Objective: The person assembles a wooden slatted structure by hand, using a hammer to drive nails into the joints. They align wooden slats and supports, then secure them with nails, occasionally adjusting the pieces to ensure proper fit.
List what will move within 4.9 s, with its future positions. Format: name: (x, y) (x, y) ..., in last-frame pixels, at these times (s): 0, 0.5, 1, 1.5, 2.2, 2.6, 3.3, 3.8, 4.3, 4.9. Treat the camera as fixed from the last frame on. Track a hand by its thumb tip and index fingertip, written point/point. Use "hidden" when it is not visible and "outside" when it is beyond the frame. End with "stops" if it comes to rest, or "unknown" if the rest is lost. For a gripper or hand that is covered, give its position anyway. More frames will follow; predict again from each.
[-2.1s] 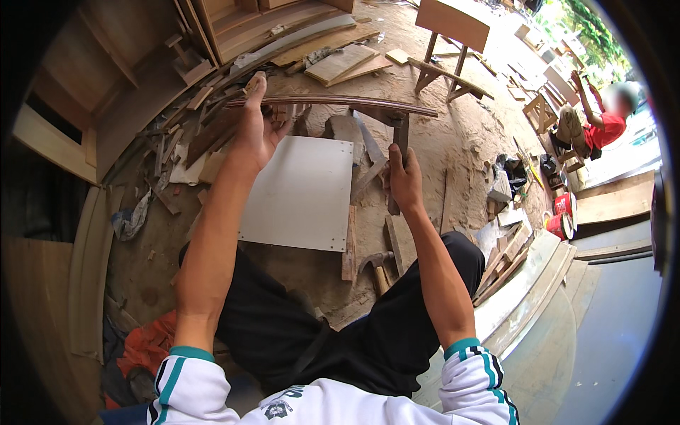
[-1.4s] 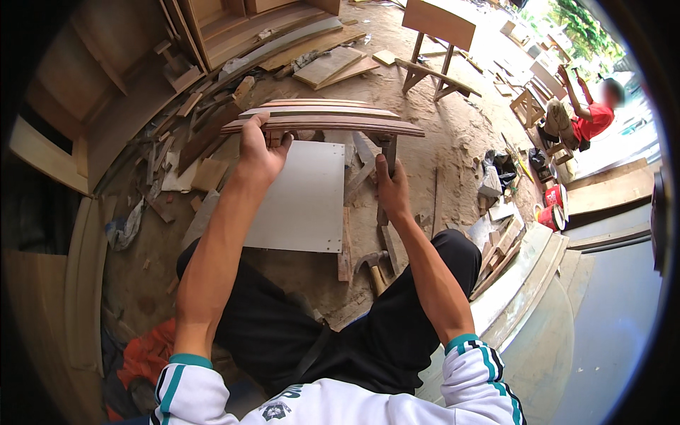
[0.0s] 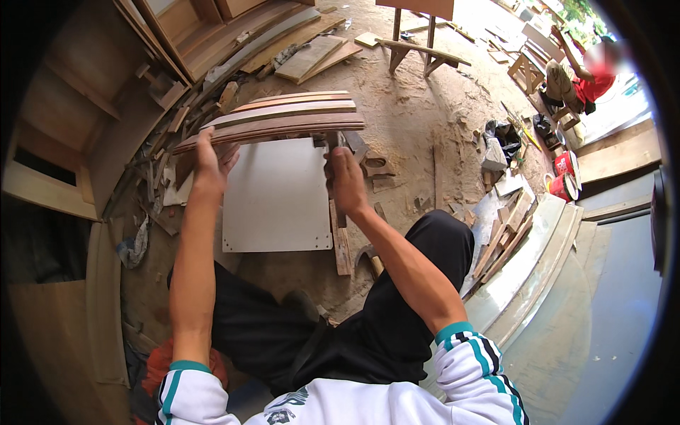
slatted wooden frame: (274, 115) (271, 120) (271, 129) (263, 133) (280, 136) stops
pale worn wooden strip: (341, 242) (341, 242) (341, 242) (341, 242) (341, 242) (342, 231) (302, 280) (231, 269) (232, 258) (232, 258)
left hand: (210, 125)/(222, 129) (202, 129)/(213, 133) (208, 146)/(210, 147) (179, 185)/(199, 184) (343, 273)/(328, 264) (360, 260)/(332, 248) (293, 288)/(282, 278) (222, 274)/(212, 272) (211, 248)/(203, 231) (229, 230)/(220, 215)
right hand: (335, 150)/(327, 163) (357, 136)/(310, 149) (349, 121)/(330, 138) (327, 123)/(321, 129) (344, 131)/(336, 132) (341, 134)/(335, 136) (340, 134)/(332, 138) (390, 163)/(386, 168) (364, 194)/(365, 190) (336, 187)/(343, 172)

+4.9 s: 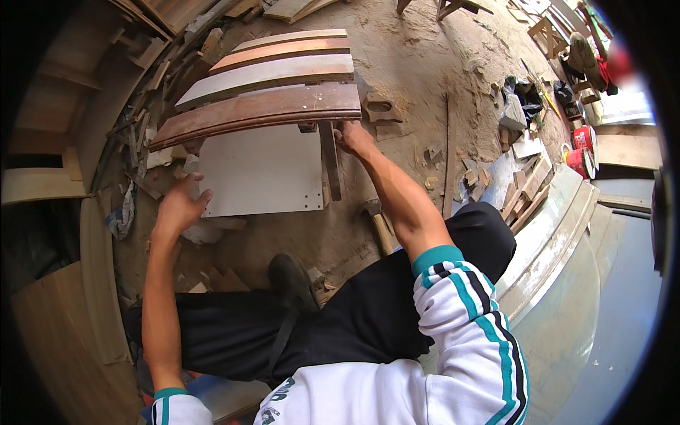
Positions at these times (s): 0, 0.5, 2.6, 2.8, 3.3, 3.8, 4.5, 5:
slatted wooden frame: (268, 83) (268, 83) (268, 83) (268, 83) (268, 75) (259, 70) (310, 23) (363, 16)
white-topped board: (260, 171) (260, 171) (260, 171) (260, 171) (260, 171) (260, 171) (281, 156) (358, 148)
dark wooden strip: hidden hidden (382, 143) (395, 127) (389, 119) (380, 92) (460, 78) (510, 107)
left hand: (207, 191)/(197, 175) (229, 186)/(219, 180) (214, 170)/(221, 162) (127, 90)/(139, 94) (195, 90)/(200, 117) (176, 91)/(197, 111) (224, 131)/(229, 161) (299, 111)/(296, 145)
right hand: (333, 133)/(341, 117) (327, 131)/(341, 114) (395, 138)/(365, 129) (393, 111)/(377, 116) (367, 72)/(369, 102) (358, 61)/(357, 72) (445, 34)/(443, 41) (507, 62)/(501, 63)

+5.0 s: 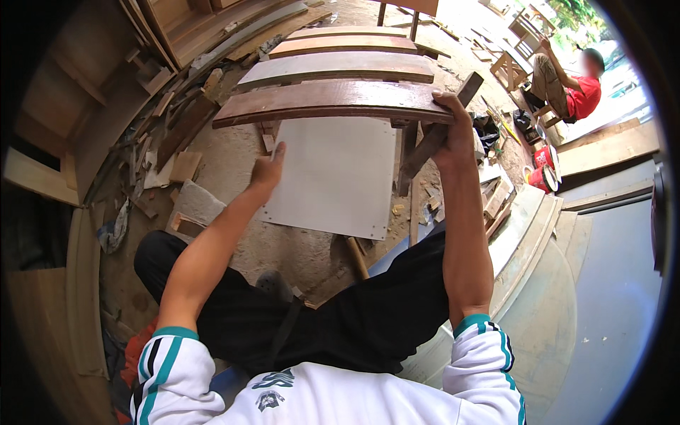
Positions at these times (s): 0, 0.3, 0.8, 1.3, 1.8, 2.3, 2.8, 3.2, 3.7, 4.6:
slatted wooden frame: (338, 69) (334, 78) (310, 78) (308, 94) (284, 123) (299, 133) (327, 134) (335, 134) (335, 141) (293, 148)
white-topped board: (331, 174) (298, 180) (331, 157) (306, 148) stops
dark wooden strip: (442, 125) (434, 124) (416, 124) (405, 145) (393, 191) (409, 210) (426, 216) (432, 218) (435, 214) (365, 236)
left hand: (286, 145)/(281, 175) (250, 162)/(252, 186) (290, 136)/(286, 151) (202, 112)/(230, 121) (213, 160)/(221, 167) (244, 181)/(246, 185) (271, 172)/(273, 171) (275, 165)/(280, 173) (270, 169)/(284, 184) (222, 168)/(234, 181)
right hand: (436, 92)/(434, 95) (425, 94)/(425, 99) (409, 94)/(402, 99) (394, 113)/(386, 121) (377, 180)/(370, 180) (392, 206)/(393, 205) (408, 209)/(413, 213) (412, 206)/(420, 207) (416, 195)/(427, 207) (343, 220)/(349, 225)

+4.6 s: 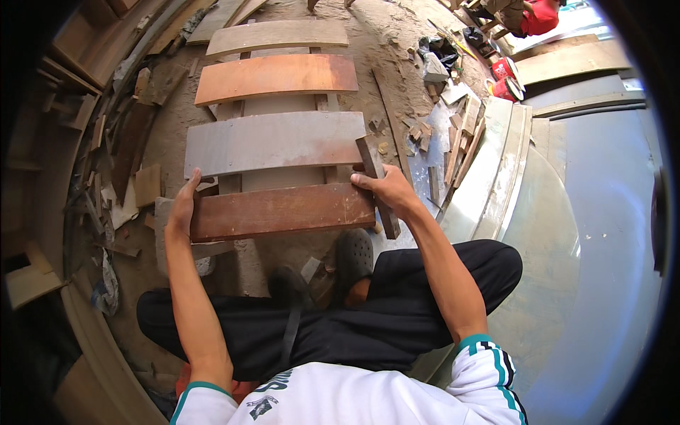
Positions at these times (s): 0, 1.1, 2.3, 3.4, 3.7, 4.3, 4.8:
slatted wooden frame: (276, 119) (255, 141) (283, 124) (281, 121) (290, 119) (294, 110) (286, 114)
dark wooden strip: (378, 188) (363, 138) (358, 116) (320, 131) (341, 132) (397, 203) (395, 203)
left hand: (198, 168)/(214, 177) (182, 197)/(190, 193) (231, 200)/(231, 221) (246, 192)/(238, 216) (252, 188)/(245, 204) (258, 215)/(260, 208) (252, 221)/(257, 215)
right hand: (353, 178)/(357, 181) (350, 127)/(345, 132) (350, 119)/(354, 117) (325, 144)/(318, 119) (339, 143)/(342, 116) (381, 182)/(389, 183) (374, 181)/(383, 181)

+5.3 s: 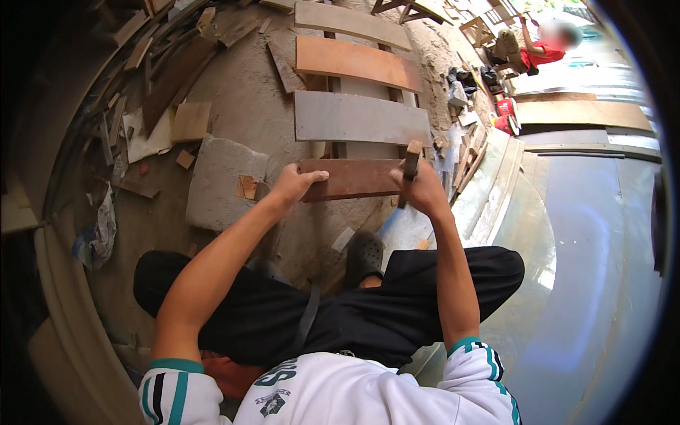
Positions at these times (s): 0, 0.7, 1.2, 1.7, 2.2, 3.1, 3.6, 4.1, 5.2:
pale worn wooden strip: (251, 188) (262, 192) (285, 189) (294, 179) (303, 174) (300, 167) (297, 169) (303, 181) (308, 205)
dark wooden strip: (409, 173) (313, 219) (323, 224) (326, 221) (320, 221) (319, 220) (322, 221) (327, 214) (318, 203)
left hand: (325, 171)/(318, 171) (254, 185)/(236, 161) (287, 158)/(265, 159) (302, 172)/(288, 158) (301, 190)/(291, 172) (304, 188)/(292, 178) (299, 185)/(293, 175) (299, 178)/(295, 170) (324, 168)/(316, 161)
right hand: (392, 175)/(402, 167) (314, 228)/(316, 224) (302, 215)/(302, 209) (307, 208)/(310, 209) (306, 207)/(312, 203) (310, 204)/(309, 200) (313, 205)/(314, 202) (317, 207)/(318, 200) (307, 184)/(312, 170)

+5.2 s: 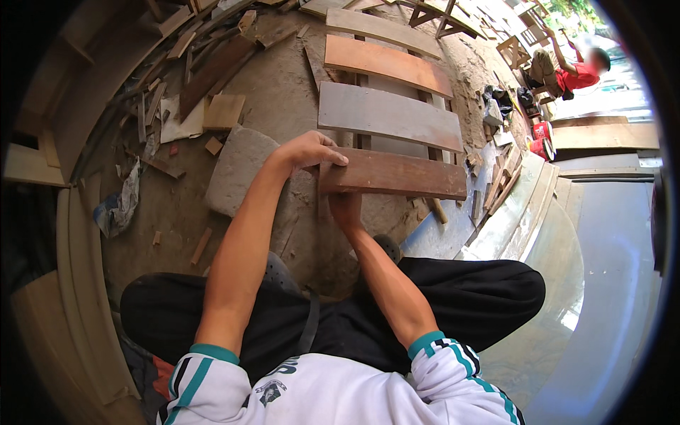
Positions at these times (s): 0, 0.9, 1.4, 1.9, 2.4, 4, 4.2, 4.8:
slatted wooden frame: (389, 98) (390, 100) (391, 100) (388, 99) (389, 93) (405, 76) (416, 78) (401, 66)
dark wooden strip: (338, 204) hidden hidden hidden hidden (354, 152) (366, 141) (351, 117)
left hand: (345, 164)/(339, 159) (322, 148)/(328, 148) (358, 202)/(353, 182) (367, 203)/(359, 184) (352, 177)/(353, 165) (385, 93)/(385, 97) (398, 90)/(390, 95) (353, 45)/(354, 59)
right hand: (328, 182)/(335, 169) (332, 191)/(335, 180) (376, 218)/(389, 220) (418, 213)/(439, 186) (433, 179)/(421, 142) (469, 122)/(454, 95) (505, 102)/(499, 91) (478, 114)/(446, 102)

